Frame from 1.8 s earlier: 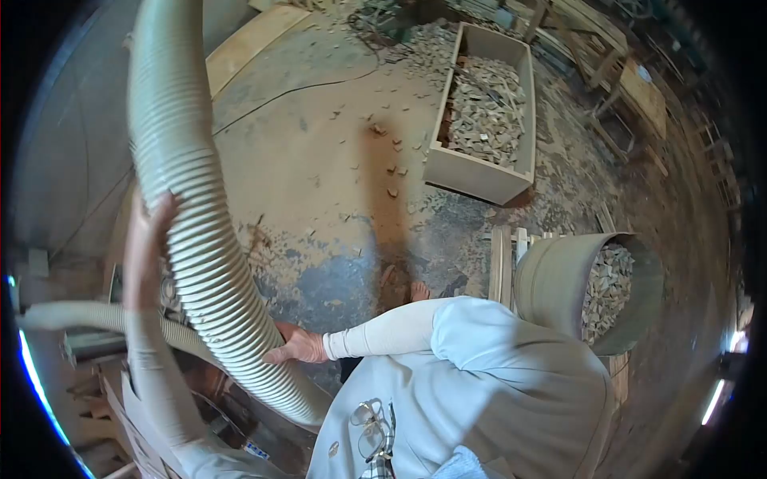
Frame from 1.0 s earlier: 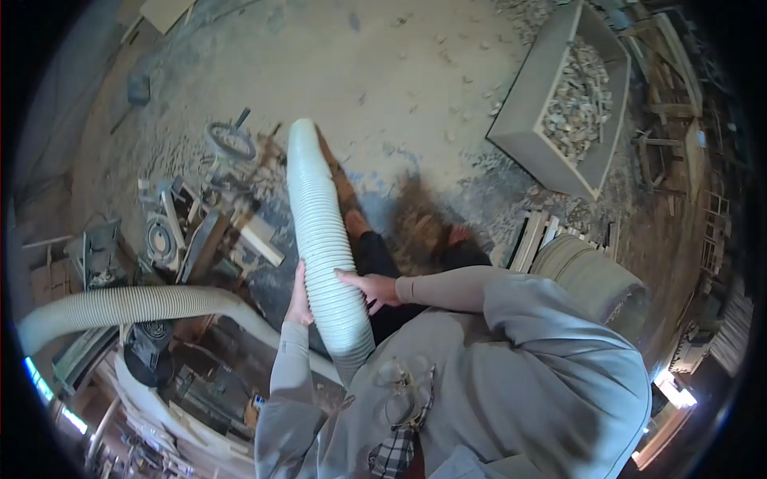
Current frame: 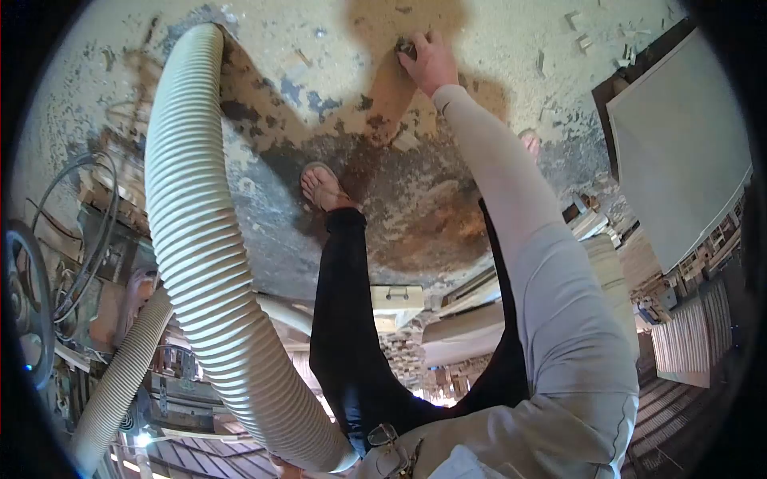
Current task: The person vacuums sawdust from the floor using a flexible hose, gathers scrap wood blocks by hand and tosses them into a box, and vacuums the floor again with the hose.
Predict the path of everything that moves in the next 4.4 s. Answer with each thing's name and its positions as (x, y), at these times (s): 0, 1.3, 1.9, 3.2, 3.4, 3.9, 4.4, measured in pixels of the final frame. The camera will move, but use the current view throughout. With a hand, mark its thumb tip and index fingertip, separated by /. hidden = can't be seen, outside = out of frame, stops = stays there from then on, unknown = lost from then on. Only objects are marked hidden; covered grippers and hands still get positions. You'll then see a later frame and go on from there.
white ribbed vacuum hose: (198, 251) (228, 294) hidden (221, 228) (239, 243) (224, 240) (187, 231)
handful of scrap wood blocks: hidden (651, 60) (581, 35) (564, 62) (701, 137) hidden hidden
handful of scrap wood blocks: hidden (560, 68) (560, 68) (560, 68) (560, 68) (560, 68) (574, 94)
left hand: (276, 432)/(282, 419) (260, 416)/(269, 384) unknown

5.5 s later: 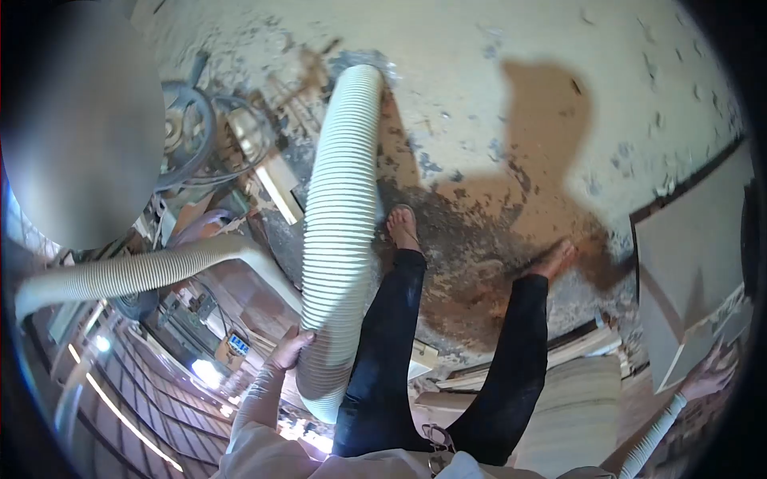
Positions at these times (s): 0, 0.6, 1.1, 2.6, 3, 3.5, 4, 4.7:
white ribbed vacuum hose: (338, 239) (339, 213) (335, 228) (353, 325) (272, 315) (351, 343) (542, 405) (485, 310)
left hand: (309, 333)/(317, 322) (296, 345)/(302, 315) (312, 333)/(317, 307) (313, 396)/(324, 369) (266, 364)/(282, 358) (315, 385)/(329, 373) (501, 461)/(492, 423) (420, 413)/(409, 363)

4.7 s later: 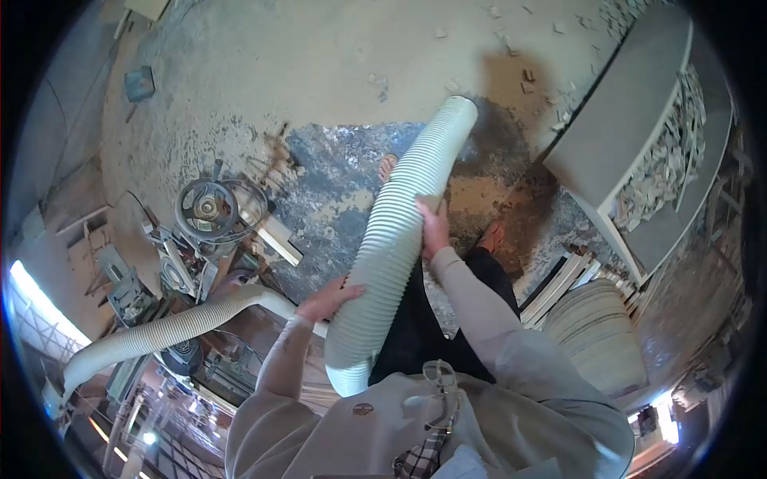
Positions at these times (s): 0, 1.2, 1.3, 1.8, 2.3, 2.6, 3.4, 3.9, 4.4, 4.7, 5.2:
white ribbed vacuum hose: (391, 239) (314, 186) (317, 185) (341, 158) (364, 149) (358, 159) (383, 120) (384, 124) (374, 134) (368, 138) (371, 127)
handful of scrap wood blocks: hidden (368, 73) (371, 75) (455, 78) (474, 73) (503, 32) (608, 55) hidden hidden hidden hidden
left hand: (365, 288)/(365, 281) (312, 262)/(320, 268) (325, 263)/(328, 272) (351, 231)/(349, 234) (384, 242)/(371, 235) (376, 276)/(362, 250) (406, 194)/(387, 207) (401, 197)/(390, 206) (406, 206)/(392, 213) (401, 217)/(380, 221) (405, 198)/(385, 207)
right hand: (418, 202)/(431, 194) (371, 79)/(366, 71) (372, 79)/(368, 73) (453, 82)/(454, 72) (472, 78)/(473, 67) (502, 36)/(508, 24) (603, 56)/(603, 45) (581, 61)/(591, 54) (521, 61)/(530, 50) (505, 51)/(507, 33) (517, 57)/(519, 50)

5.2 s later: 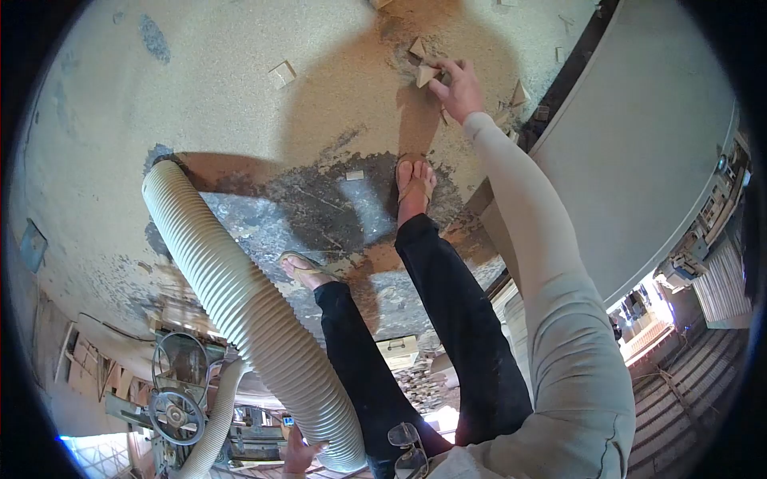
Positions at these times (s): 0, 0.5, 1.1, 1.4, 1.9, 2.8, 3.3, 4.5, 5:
white ribbed vacuum hose: (249, 311) (252, 327) (235, 315) (226, 313) (227, 318) (230, 322) (272, 312) (391, 323) (388, 275)
handful of scrap wood blocks: (428, 75) (707, 277) hidden hidden hidden hidden hidden hidden hidden
handful of scrap wood blocks: (500, 134) (500, 134) (500, 134) (504, 125) (506, 131) (699, 250) hidden hidden hidden
left hand: (328, 446)/(311, 414) (314, 443)/(306, 416) (309, 442)/(295, 417) (306, 441)/(291, 418) (303, 441)/(287, 419) (294, 435)/(279, 401) (322, 452)/(308, 405) (368, 453)/(359, 401) (366, 447)/(351, 392)
right hand: (430, 83)/(433, 65) (706, 268)/(710, 258) (479, 122)/(516, 127) (493, 122)/(523, 129) (493, 127)/(516, 127) (685, 255)/(691, 240) (484, 120)/(500, 68) (716, 295)/(726, 291) (459, 123)/(481, 126)

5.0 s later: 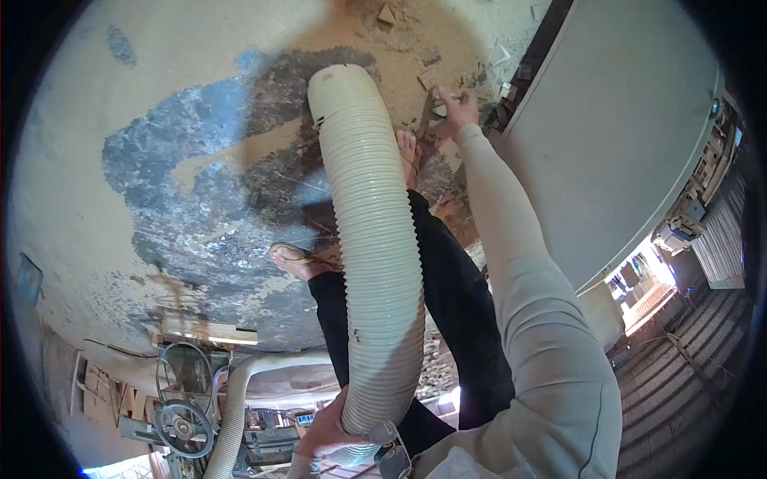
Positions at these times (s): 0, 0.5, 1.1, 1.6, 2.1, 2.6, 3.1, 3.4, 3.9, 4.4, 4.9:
white ribbed vacuum hose: (380, 251) (384, 242) (381, 237) (378, 246) (369, 270) (368, 248) (371, 236) (371, 230) (377, 219) (376, 235) (393, 283)
handful of scrap wood blocks: (440, 108) (433, 99) (421, 65) (409, 69) (701, 167) hidden hidden hidden hidden hidden hidden
handful of scrap wood blocks: (386, 14) (386, 14) (386, 14) (386, 14) (386, 14) (386, 14) (386, 14) (370, 11) outside outside hidden
left hand: (377, 442)/(355, 383) (381, 438)/(357, 379) (378, 438)/(353, 375) (379, 439)/(353, 379) (370, 441)/(345, 386) (361, 442)/(337, 384) (364, 439)/(337, 380) (369, 439)/(338, 376) (368, 433)/(341, 374) (368, 445)/(343, 380) (373, 454)/(362, 389)
right hand: (439, 88)/(463, 90) (430, 79)/(447, 82) (410, 73)/(432, 57) (408, 78)/(415, 69) (692, 160)/(700, 157) (385, 61)/(402, 49) (398, 40)/(404, 36) (370, 14)/(381, 2) outside outside unknown

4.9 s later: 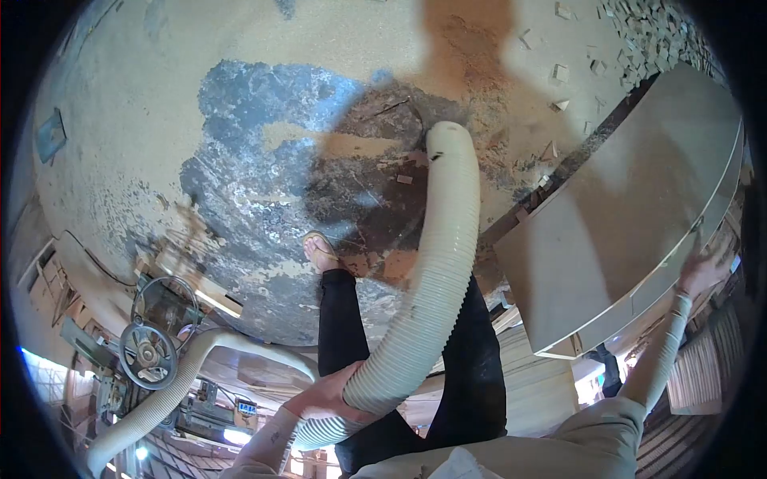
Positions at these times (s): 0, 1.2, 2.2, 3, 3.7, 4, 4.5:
white ribbed vacuum hose: (439, 281) (342, 309) (188, 243) stops
eyeglasses: (405, 111) (462, 473) outside outside outside outside outside
left hand: (371, 422)/(376, 364) (311, 437)/(307, 393) outside outside outside outside outside
right hand: (706, 231)/(719, 230) outside/(472, 463) outside outside/(476, 475) outside outside outside

